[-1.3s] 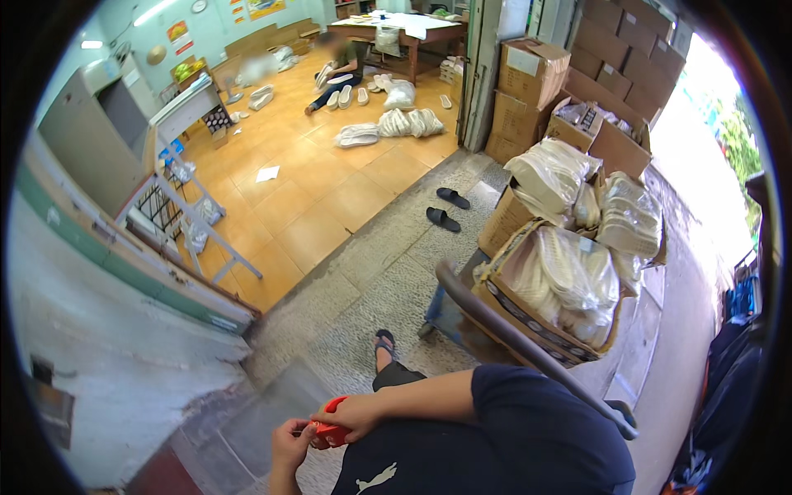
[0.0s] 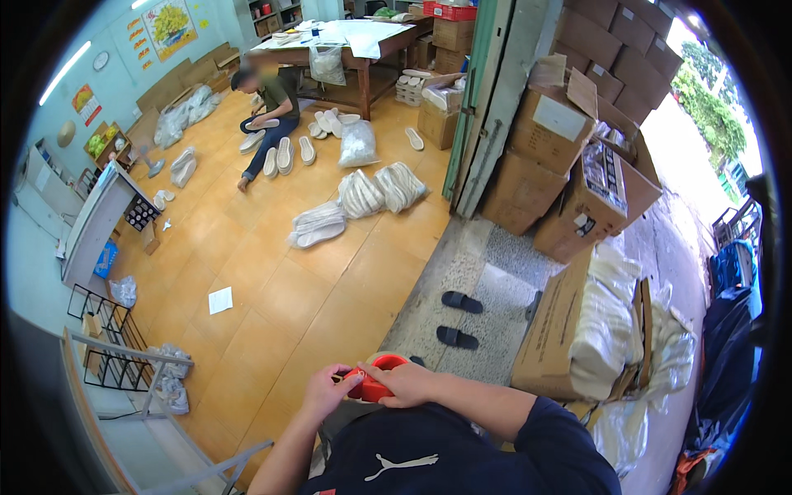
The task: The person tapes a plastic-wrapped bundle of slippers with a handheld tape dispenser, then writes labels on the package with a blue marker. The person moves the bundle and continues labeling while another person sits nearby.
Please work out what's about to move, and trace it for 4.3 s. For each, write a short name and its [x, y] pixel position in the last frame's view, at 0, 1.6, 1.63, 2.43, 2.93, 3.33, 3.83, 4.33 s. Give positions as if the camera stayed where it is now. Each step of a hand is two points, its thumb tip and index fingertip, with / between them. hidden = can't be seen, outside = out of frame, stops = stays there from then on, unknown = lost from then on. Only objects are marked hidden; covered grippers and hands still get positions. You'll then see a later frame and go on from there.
red tape dispenser: [376, 379] [398, 77] [401, 75] [447, 51] [468, 60] [470, 64] [488, 72] [490, 81]
cardboard box of wrapped slippers: [442, 109] [442, 109] [442, 109] [442, 109] [442, 109] [464, 107] [462, 84] [461, 97]
left hand: [359, 377]/[351, 373] [390, 69]/[389, 75] [393, 68]/[393, 74] [441, 50]/[440, 52] [447, 77]/[445, 79] [461, 97]/[457, 101] [482, 85]/[479, 83] [485, 98]/[484, 99]
right hand: [383, 402]/[362, 361] [400, 79]/[398, 70] [403, 76]/[402, 68] [450, 52]/[452, 52] [468, 57]/[471, 63] [467, 59]/[473, 67] [487, 70]/[488, 74] [492, 79]/[493, 83]

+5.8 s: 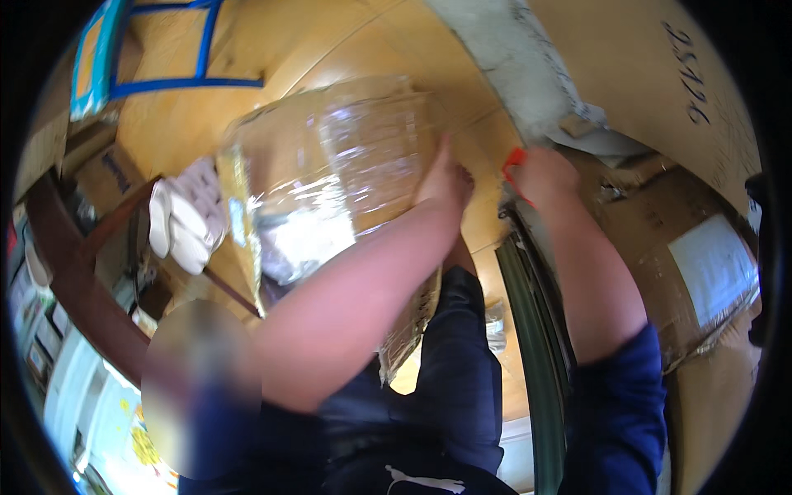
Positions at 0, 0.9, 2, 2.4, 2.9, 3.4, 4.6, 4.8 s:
red tape dispenser: [515, 171] [316, 423] [300, 400] [310, 385] [403, 402] [444, 356] [495, 272] [512, 285]
cardboard box of wrapped slippers: [337, 210] [319, 268] [319, 268] [375, 222] [362, 266] [378, 235] [357, 209] [357, 209]
left hand: [455, 213]/[456, 178] [281, 393]/[292, 394] [281, 354]/[292, 352] [293, 277]/[287, 273] [394, 386]/[323, 345] [393, 328]/[337, 323] [482, 271]/[464, 282] [489, 260]/[474, 259]
right hand: [512, 169]/[532, 169] [310, 447]/[320, 396] [302, 422]/[294, 383] [310, 401]/[305, 365] [407, 422]/[401, 377] [454, 375]/[447, 330] [494, 269]/[511, 270] [509, 278]/[520, 278]

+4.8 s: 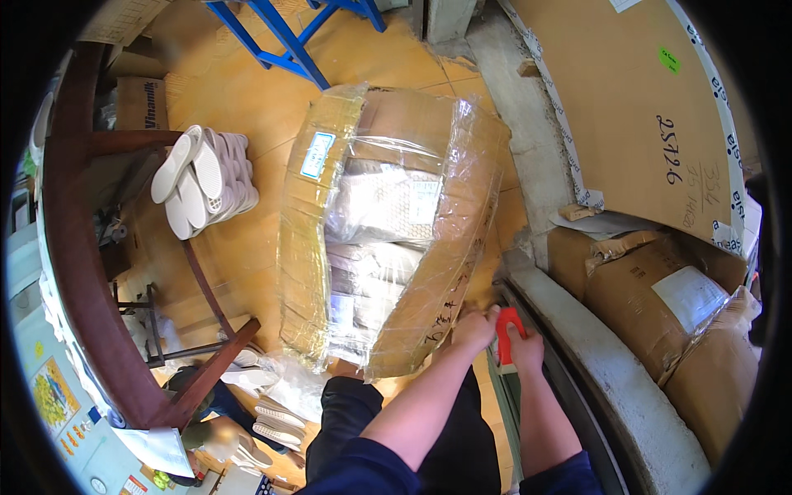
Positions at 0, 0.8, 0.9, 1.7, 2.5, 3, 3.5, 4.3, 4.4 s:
red tape dispenser: [507, 334] [358, 429] [313, 441] [332, 491] [275, 103] [464, 55] [475, 123] [381, 46] [399, 42]
cardboard box of wrapped slippers: [390, 229] [390, 229] [390, 229] [390, 229] [390, 229] [400, 218] [403, 224] [382, 206] [382, 206]
left hand: [497, 301]/[476, 306] [332, 378]/[355, 390] [290, 391]/[313, 402] [291, 441]/[306, 445] [250, 99]/[263, 106] [369, 114]/[371, 117] [369, 127]/[361, 130] [307, 59]/[306, 72] [289, 98]/[288, 109]
right hand: [508, 325]/[514, 330] [346, 448]/[360, 416] [302, 458]/[317, 427] outside/[409, 477] [302, 130]/[327, 51] [475, 61]/[484, 40] [492, 119]/[501, 97] [410, 40]/[382, 15] [424, 37]/[392, 18]

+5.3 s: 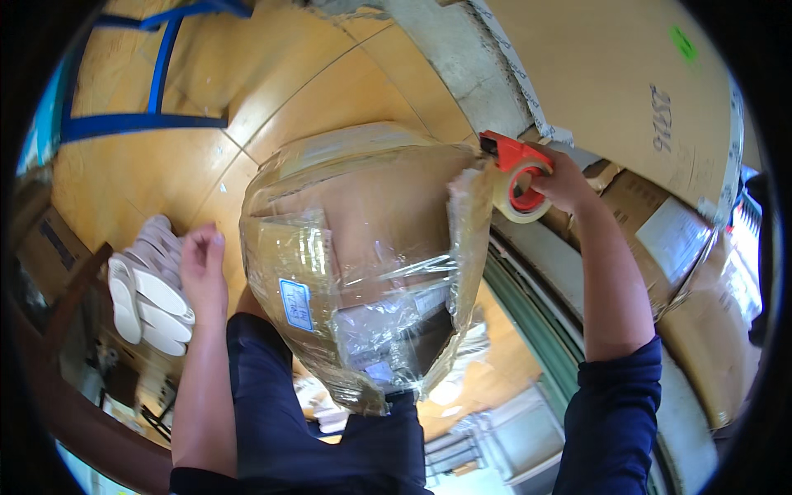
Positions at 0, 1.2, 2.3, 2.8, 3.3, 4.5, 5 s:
red tape dispenser: [517, 177] [461, 321] [454, 422] outside [312, 487] [128, 476] outside
cardboard box of wrapped slippers: [365, 266] [373, 282] [365, 283] [380, 287] stops
left hand: [231, 236]/[227, 221] [449, 321]/[458, 266] [428, 169]/[363, 146] [162, 259]/[155, 264] [347, 318]/[378, 242] outside unknown
right hand: [537, 178]/[525, 145] [487, 325]/[482, 313] [456, 434]/[460, 420] outside outside/[318, 487] [128, 486]/[112, 474] unknown

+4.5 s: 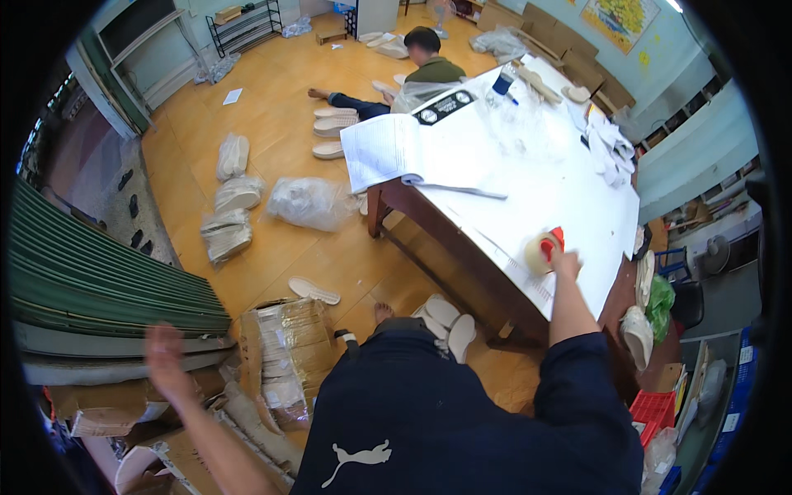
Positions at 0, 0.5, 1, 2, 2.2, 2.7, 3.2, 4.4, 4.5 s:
open white notebook: [415, 157] [415, 157] [415, 157] [450, 163] stops
right hand: [555, 242]/[567, 250] [691, 317]/[710, 277] [404, 291]/[405, 281] [469, 177]/[479, 175] [431, 224]/[430, 222] [402, 332]/[404, 332] [403, 347]/[404, 344] [408, 309]/[410, 307] [409, 305]/[412, 303]

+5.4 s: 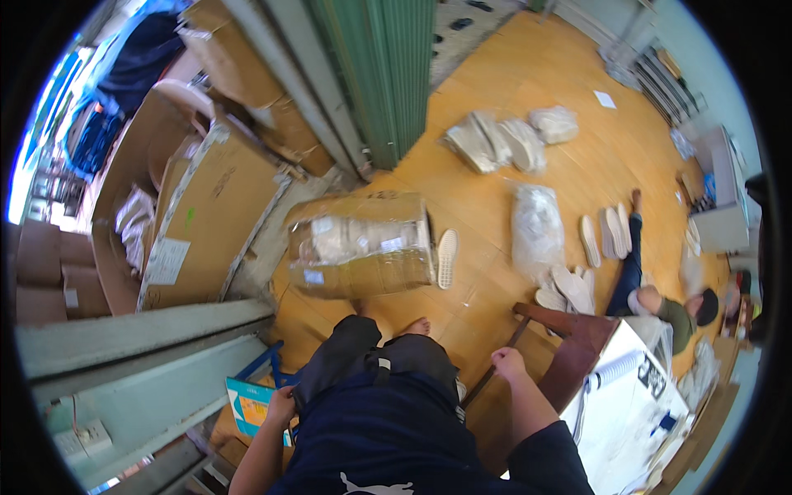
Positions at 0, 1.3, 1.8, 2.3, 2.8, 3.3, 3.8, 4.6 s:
blue marker: hidden [325, 340] [364, 334] [398, 333] [418, 338] [375, 347] [342, 348] [402, 346]
left hand: [303, 396]/[305, 390] [314, 339]/[321, 332] [343, 342]/[347, 333] [364, 354]/[365, 343] [374, 349]/[379, 339] [359, 357]/[355, 348] [335, 351]/[329, 342] [316, 360]/[306, 363]
right hand: [494, 356]/[492, 359] [328, 355]/[340, 349] [355, 337]/[355, 335] [394, 340]/[391, 338] [415, 345]/[410, 344] [371, 351]/[374, 346] [325, 356]/[331, 347] [402, 342]/[406, 335]

